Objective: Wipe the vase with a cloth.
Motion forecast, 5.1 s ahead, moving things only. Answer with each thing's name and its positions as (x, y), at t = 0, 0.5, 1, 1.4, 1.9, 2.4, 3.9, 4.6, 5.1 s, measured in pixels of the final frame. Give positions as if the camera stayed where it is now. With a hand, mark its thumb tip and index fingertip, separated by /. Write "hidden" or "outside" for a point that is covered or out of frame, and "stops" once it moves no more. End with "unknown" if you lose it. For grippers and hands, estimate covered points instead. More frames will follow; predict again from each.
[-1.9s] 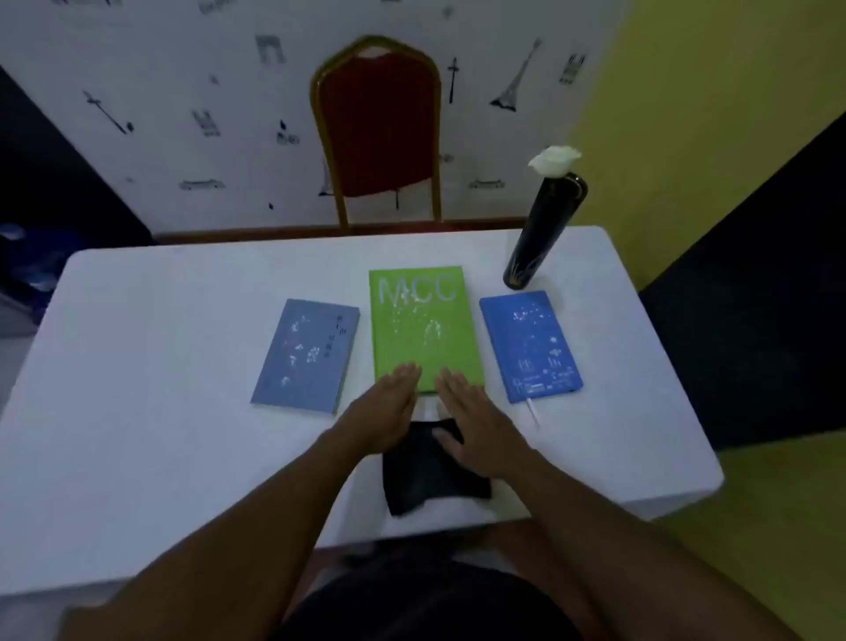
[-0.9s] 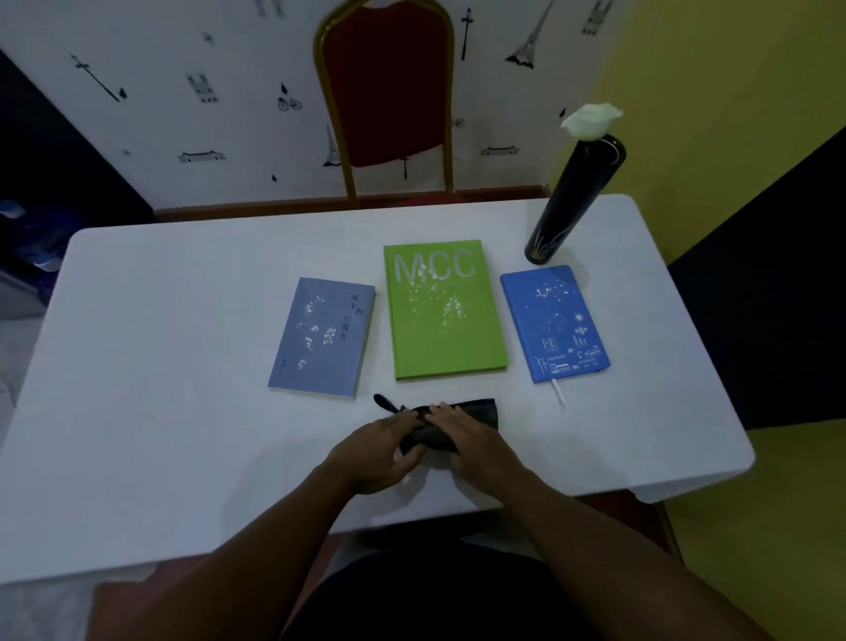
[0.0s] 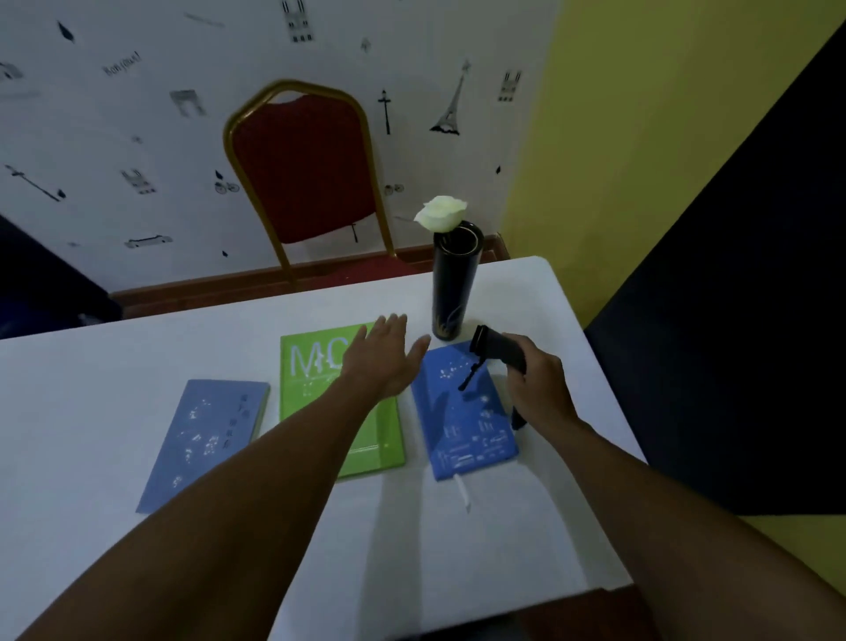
black cloth: (504, 357) (512, 352) (518, 250) (431, 366) (413, 373) (450, 235) (456, 279) (438, 333) (438, 268)
black vase with white rose: (453, 280) (454, 278) (440, 287) (405, 273) (399, 271) (412, 291) (428, 294) (412, 278) (424, 272)
left hand: (424, 336)/(401, 310) (486, 260)/(444, 237) (444, 228)/(429, 220) (396, 212)/(389, 217) (394, 203)/(390, 210) (419, 204)/(437, 218) (435, 206)/(440, 222) (412, 184)/(427, 204) (391, 179)/(433, 200)
right hand: (516, 366)/(504, 340) (524, 364)/(510, 341) (521, 246)/(523, 236) (462, 387)/(431, 347) (436, 390)/(409, 348) (441, 256)/(471, 203) (451, 296)/(473, 229) (439, 338)/(448, 284) (436, 288)/(444, 226)

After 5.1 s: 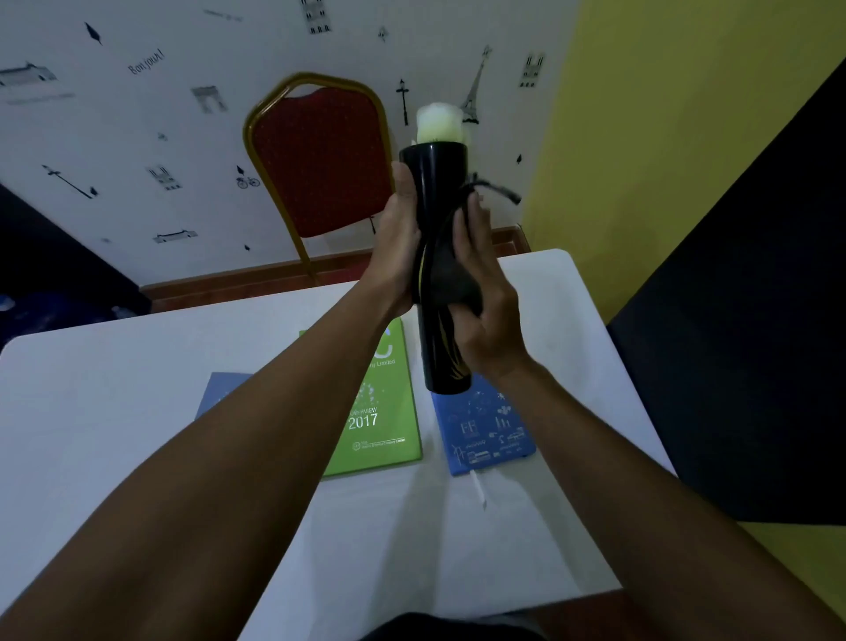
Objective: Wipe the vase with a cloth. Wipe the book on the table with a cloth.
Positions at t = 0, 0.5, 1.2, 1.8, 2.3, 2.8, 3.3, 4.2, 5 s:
black cloth: (453, 264) (472, 301) (561, 430) (610, 443) (616, 436) (621, 431) (615, 432) (481, 374) (487, 410)
black vase with white rose: (440, 268) (446, 276) (543, 290) (634, 304) (631, 308) (626, 309) (645, 310) stops
left hand: (406, 174)/(449, 194) (452, 195)/(463, 210) (573, 252)/(558, 244) (673, 312)/(640, 264) (642, 341)/(623, 300) (612, 360)/(606, 330) (554, 368)/(547, 335) (467, 471)/(435, 401) (468, 470)/(439, 397)
right hand: (452, 285)/(460, 221) (469, 313)/(481, 250) (576, 447)/(563, 390) (599, 475)/(587, 423) (595, 458)/(597, 410) (606, 446)/(612, 402) (607, 445)/(607, 412) (442, 373)/(468, 343) (465, 424)/(453, 399)

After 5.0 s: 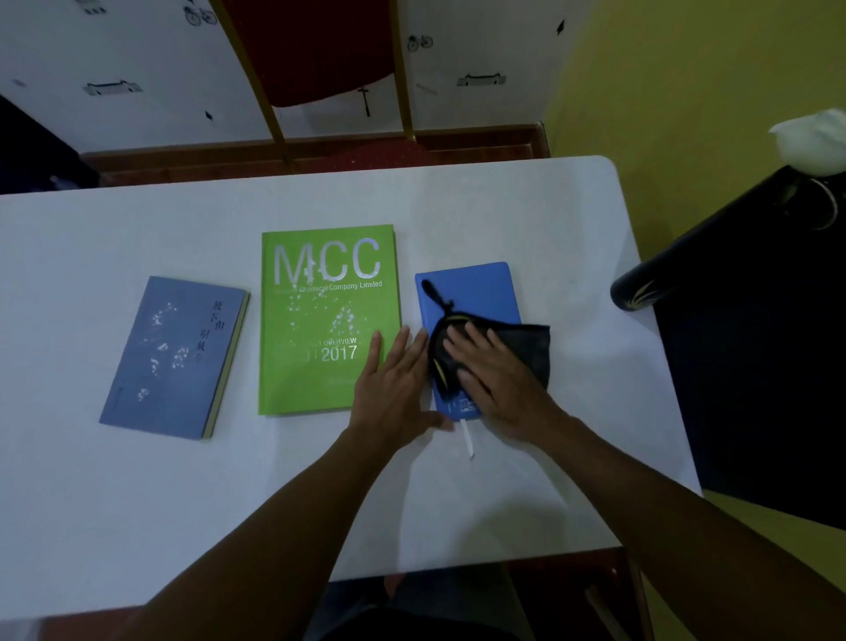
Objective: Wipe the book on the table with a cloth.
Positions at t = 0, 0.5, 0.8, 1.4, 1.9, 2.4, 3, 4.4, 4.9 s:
black cloth: (489, 354) (485, 305) (497, 377) (491, 368) (454, 358) (388, 328) (340, 313) (318, 332) (329, 290)
left hand: (459, 420)/(433, 333) (459, 417)/(422, 328) (461, 417)/(427, 327) (458, 413)/(423, 330) (364, 385)/(346, 338) (284, 398)/(266, 346) (295, 407)/(265, 344) (295, 421)/(263, 339) (296, 416)/(260, 340)
right hand: (461, 369)/(449, 337) (454, 324)/(445, 286) (487, 409)/(461, 380) (459, 394)/(449, 354) (437, 353)/(435, 333) (352, 306)/(368, 287) (306, 336)/(302, 310) (283, 363)/(272, 329) (298, 310)/(290, 279)

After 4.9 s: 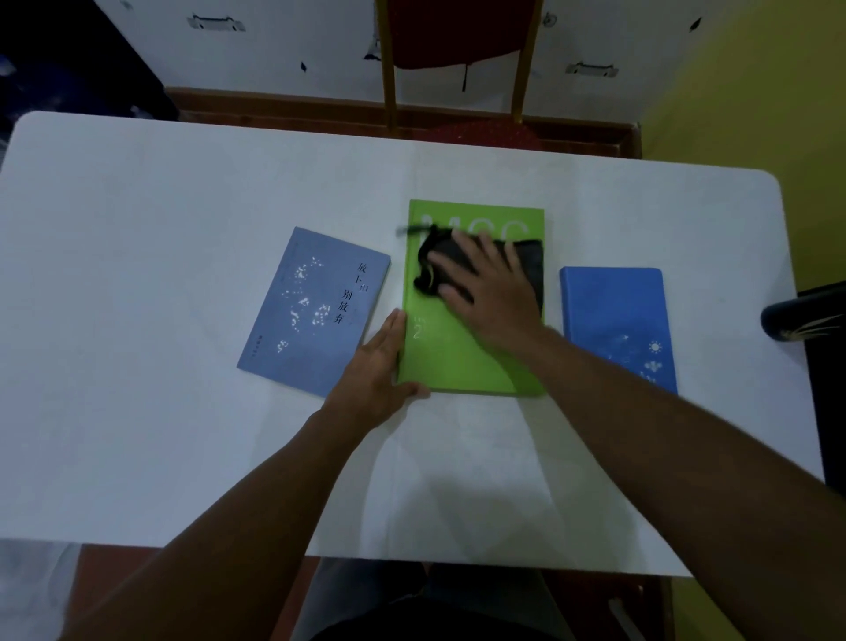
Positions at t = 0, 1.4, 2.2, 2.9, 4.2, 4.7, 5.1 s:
black cloth: (478, 270) (463, 363) (325, 286) (322, 337) (374, 424) (461, 425) (451, 464)
left hand: (429, 394)/(399, 310) (423, 399)/(387, 310) (321, 386)/(237, 345) (318, 383)/(239, 340) (345, 426)/(375, 376) (406, 457)/(429, 412) (429, 496)/(428, 438)
right hand: (444, 286)/(437, 252) (432, 384)/(418, 362) (280, 299)/(279, 267) (309, 376)/(285, 358) (401, 431)/(372, 399) (493, 446)/(470, 412) (465, 494)/(460, 440)

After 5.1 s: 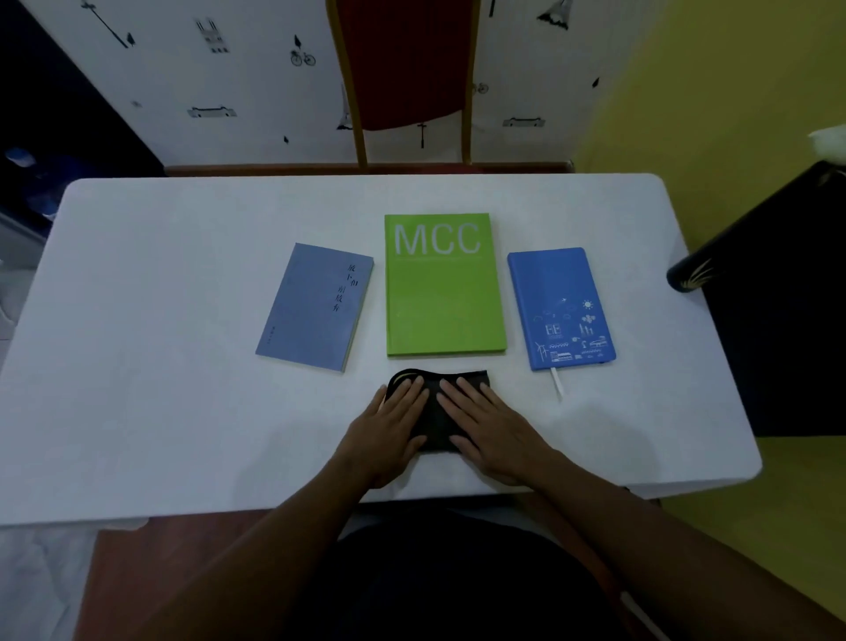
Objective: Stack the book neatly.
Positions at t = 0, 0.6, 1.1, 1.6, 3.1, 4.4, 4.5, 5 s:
bright blue notebook with ribbon: (560, 308) (560, 308) (557, 305) (564, 291) (434, 282) (438, 280) (438, 280) hidden
gray-blue paperback book: (316, 305) (316, 305) (316, 305) (316, 305) (316, 305) (358, 261) (388, 263) (439, 287)
left hand: (422, 435)/(418, 395) (496, 372)/(495, 333) (556, 356)/(536, 317) (550, 319)/(528, 294) (408, 323)/(392, 297) (312, 266)/(324, 272) (346, 269)/(352, 272) (397, 296)/(396, 285)
right hand: (453, 434)/(444, 392) (532, 367)/(527, 332) (580, 336)/(592, 309) (593, 316)/(602, 302) (448, 306)/(474, 285) (384, 291)/(396, 255) (412, 291)/(426, 258) (458, 310)/(475, 290)

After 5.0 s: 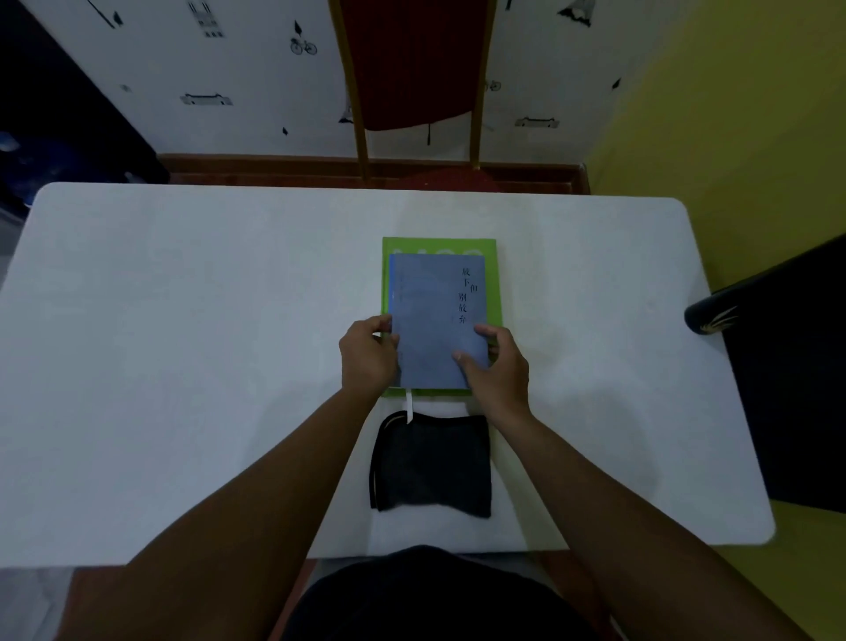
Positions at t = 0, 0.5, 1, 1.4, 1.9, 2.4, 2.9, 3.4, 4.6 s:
bright blue notebook with ribbon: hidden hidden hidden (459, 309) (474, 281) (452, 297) (449, 295) hidden hidden
green MCC book: (442, 316) (442, 316) (442, 314) (454, 305) (470, 259) (462, 274) (462, 274) (498, 271) (618, 344)
gray-blue paperback book: (438, 321) (434, 319) (435, 320) (459, 313) (463, 296) (448, 314) (446, 312) (488, 295) (610, 357)
left hand: (391, 333)/(392, 319) (393, 331)/(387, 316) (414, 299)/(399, 318) (451, 291)/(420, 297) (440, 298)/(416, 255) (413, 325)/(399, 271) (412, 321)/(395, 272) (463, 284)/(450, 279) (586, 347)/(563, 352)
right hand: (458, 352)/(477, 329) (448, 349)/(480, 314) (459, 324)/(504, 298) (481, 314)/(482, 310) (488, 314)/(520, 270) (470, 329)/(515, 275) (463, 325)/(511, 277) (514, 309)/(553, 274) (644, 355)/(654, 340)

